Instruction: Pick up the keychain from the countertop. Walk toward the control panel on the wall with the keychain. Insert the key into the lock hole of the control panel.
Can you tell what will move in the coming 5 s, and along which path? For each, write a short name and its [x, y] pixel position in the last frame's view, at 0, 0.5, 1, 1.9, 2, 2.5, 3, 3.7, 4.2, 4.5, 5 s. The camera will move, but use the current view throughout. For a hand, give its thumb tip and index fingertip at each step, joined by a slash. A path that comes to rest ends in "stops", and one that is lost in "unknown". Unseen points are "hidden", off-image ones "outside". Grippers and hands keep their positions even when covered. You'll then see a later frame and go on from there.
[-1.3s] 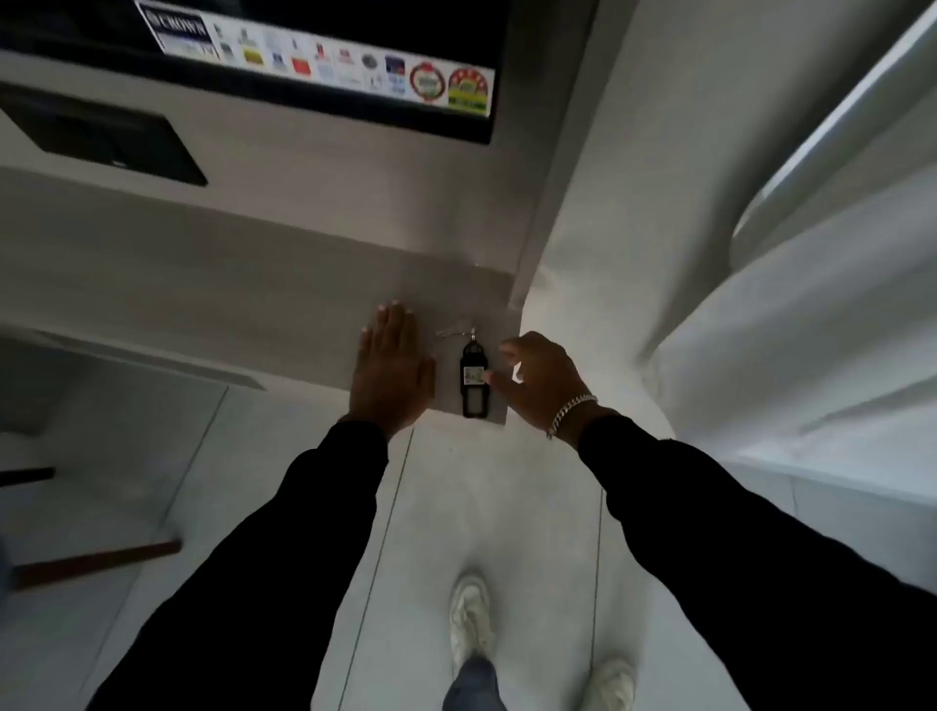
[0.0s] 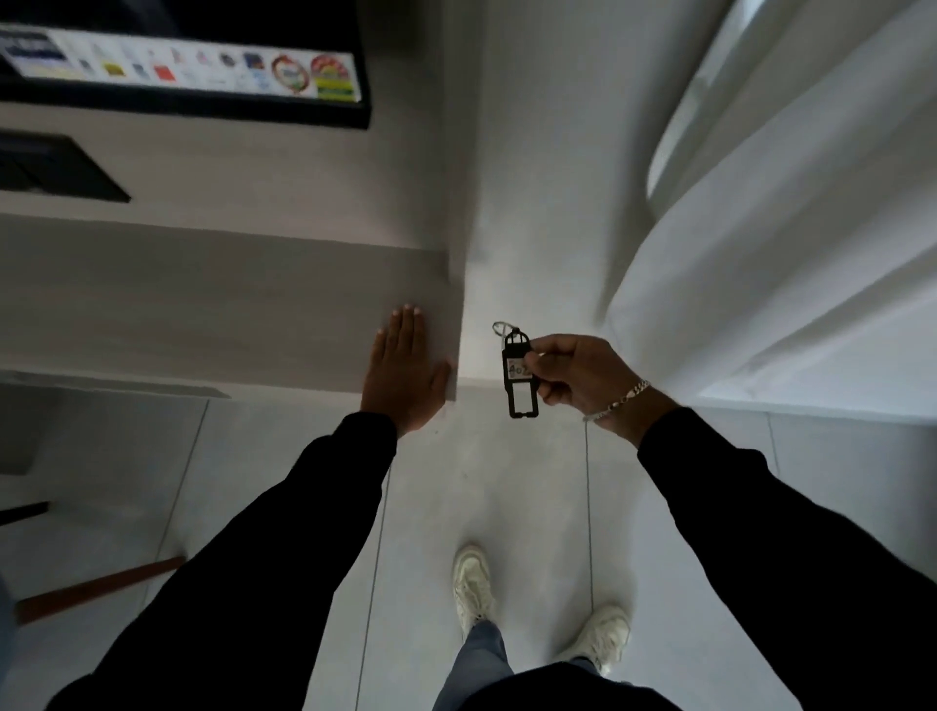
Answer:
black keychain with numbered tag and silver key: [518, 371] [896, 423] outside outside outside outside outside outside outside outside outside
left hand: [447, 359]/[413, 314] [798, 353]/[777, 275] outside outside outside outside unknown
right hand: [526, 362]/[527, 356] [903, 396]/[905, 404] outside outside outside outside unknown

